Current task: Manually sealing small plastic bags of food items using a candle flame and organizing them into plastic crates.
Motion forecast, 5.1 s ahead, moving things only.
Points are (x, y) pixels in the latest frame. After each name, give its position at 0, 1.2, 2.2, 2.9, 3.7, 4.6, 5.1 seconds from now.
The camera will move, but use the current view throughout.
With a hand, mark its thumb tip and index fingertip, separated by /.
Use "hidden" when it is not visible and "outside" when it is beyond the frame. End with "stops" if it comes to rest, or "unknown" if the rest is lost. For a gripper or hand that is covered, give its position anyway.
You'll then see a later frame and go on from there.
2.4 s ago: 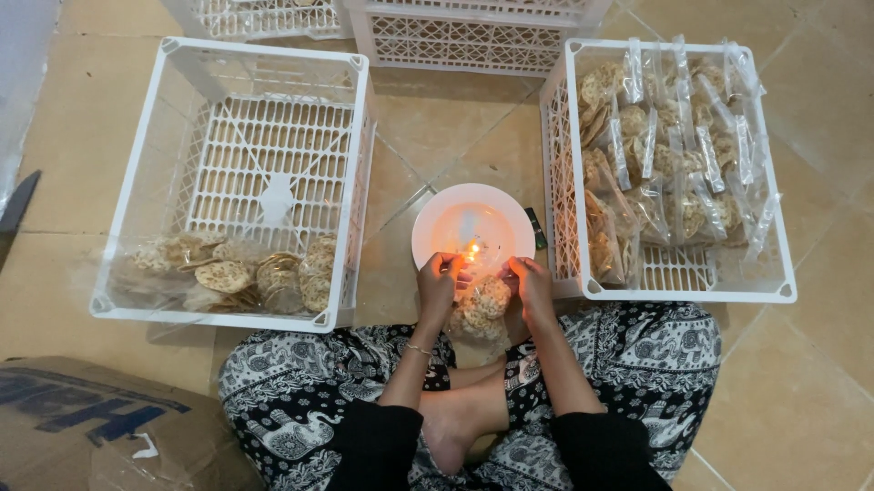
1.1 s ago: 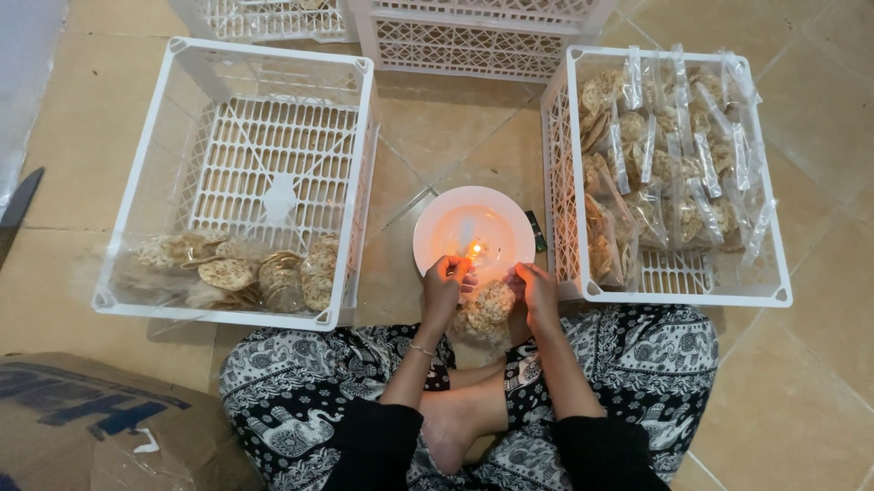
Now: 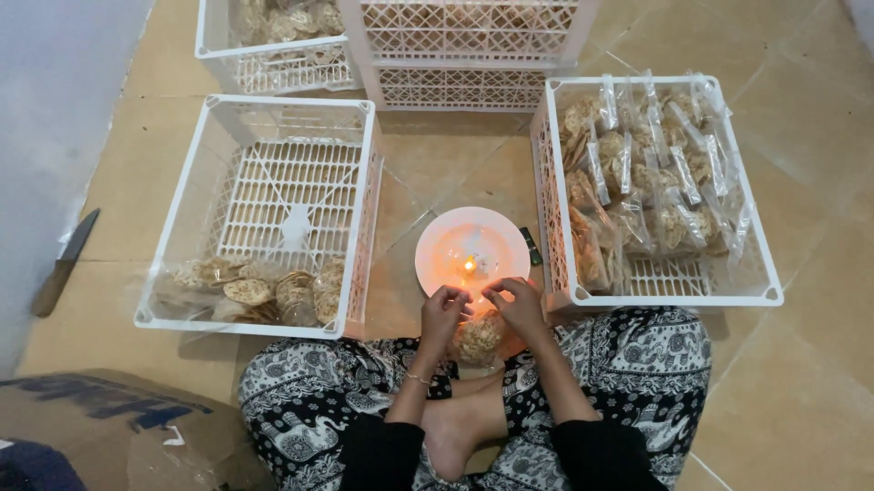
clear plastic bag of round crackers: (479, 334) (471, 316) (476, 312) (479, 316) (489, 320) (488, 334) (493, 338)
left hand: (468, 289)/(469, 293) (451, 272)/(454, 277) (455, 274)/(458, 274) (461, 274)/(466, 274) (470, 283)/(472, 286) (477, 297)/(478, 297) (481, 302)/(481, 302)
right hand: (481, 291)/(483, 288) (497, 276)/(493, 282) (504, 276)/(499, 281) (509, 280)/(506, 286) (517, 286)/(512, 291) (481, 295)/(486, 290) (481, 294)/(479, 279)

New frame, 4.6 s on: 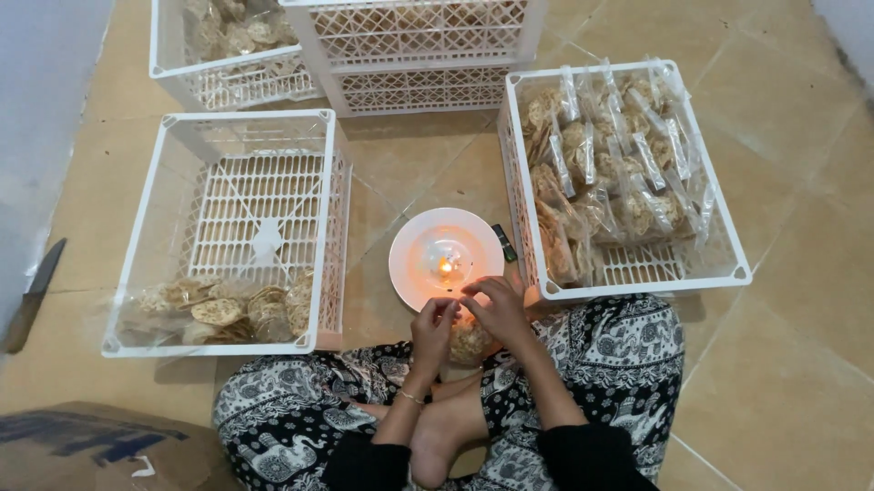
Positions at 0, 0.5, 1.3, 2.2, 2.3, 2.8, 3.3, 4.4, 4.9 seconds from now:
clear plastic bag of round crackers: (467, 338) (475, 343) (479, 335) (516, 308) (575, 270) (663, 237) (626, 246) (599, 278) (599, 278)
left hand: (456, 301)/(457, 301) (460, 306)/(461, 306) (453, 304)/(453, 303) (420, 296)/(427, 290) (409, 294)/(417, 289) (404, 293)/(411, 287) (402, 293)/(410, 287) (321, 271)/(321, 257) (327, 278)/(291, 271)
right hand: (460, 298)/(464, 293) (459, 298)/(455, 282) (482, 279)/(481, 287) (507, 291)/(505, 285) (571, 271)/(572, 257) (651, 250)/(655, 244) (610, 262)/(626, 248) (515, 298)/(500, 290) (498, 299)/(486, 298)

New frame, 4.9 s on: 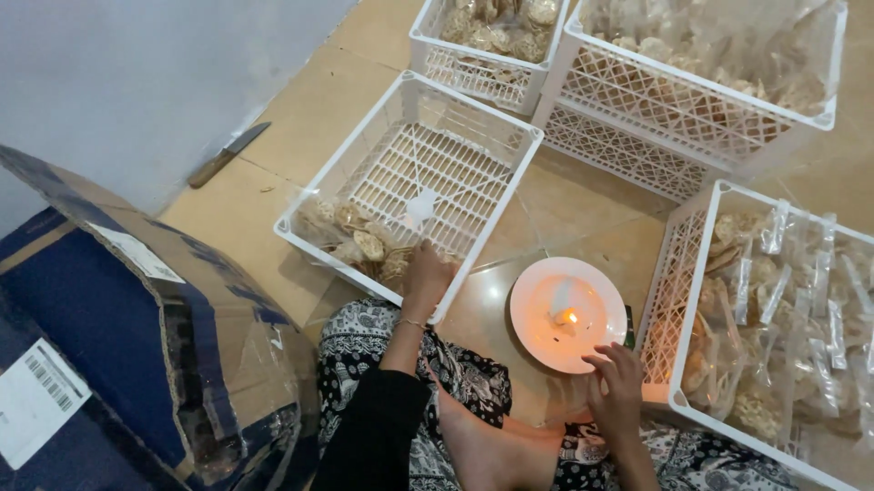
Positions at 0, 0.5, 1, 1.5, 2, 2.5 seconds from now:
clear plastic bag of round crackers: (418, 273) (433, 253) (552, 390) stops
left hand: (456, 262)/(426, 239) (445, 246)/(435, 238) (559, 364)/(554, 352) (564, 371)/(560, 363) (454, 305)/(449, 291) (463, 317)/(441, 298)
right hand: (596, 368)/(587, 359) (596, 369)/(584, 361) (567, 373)/(567, 351) (581, 361)/(560, 363) stops

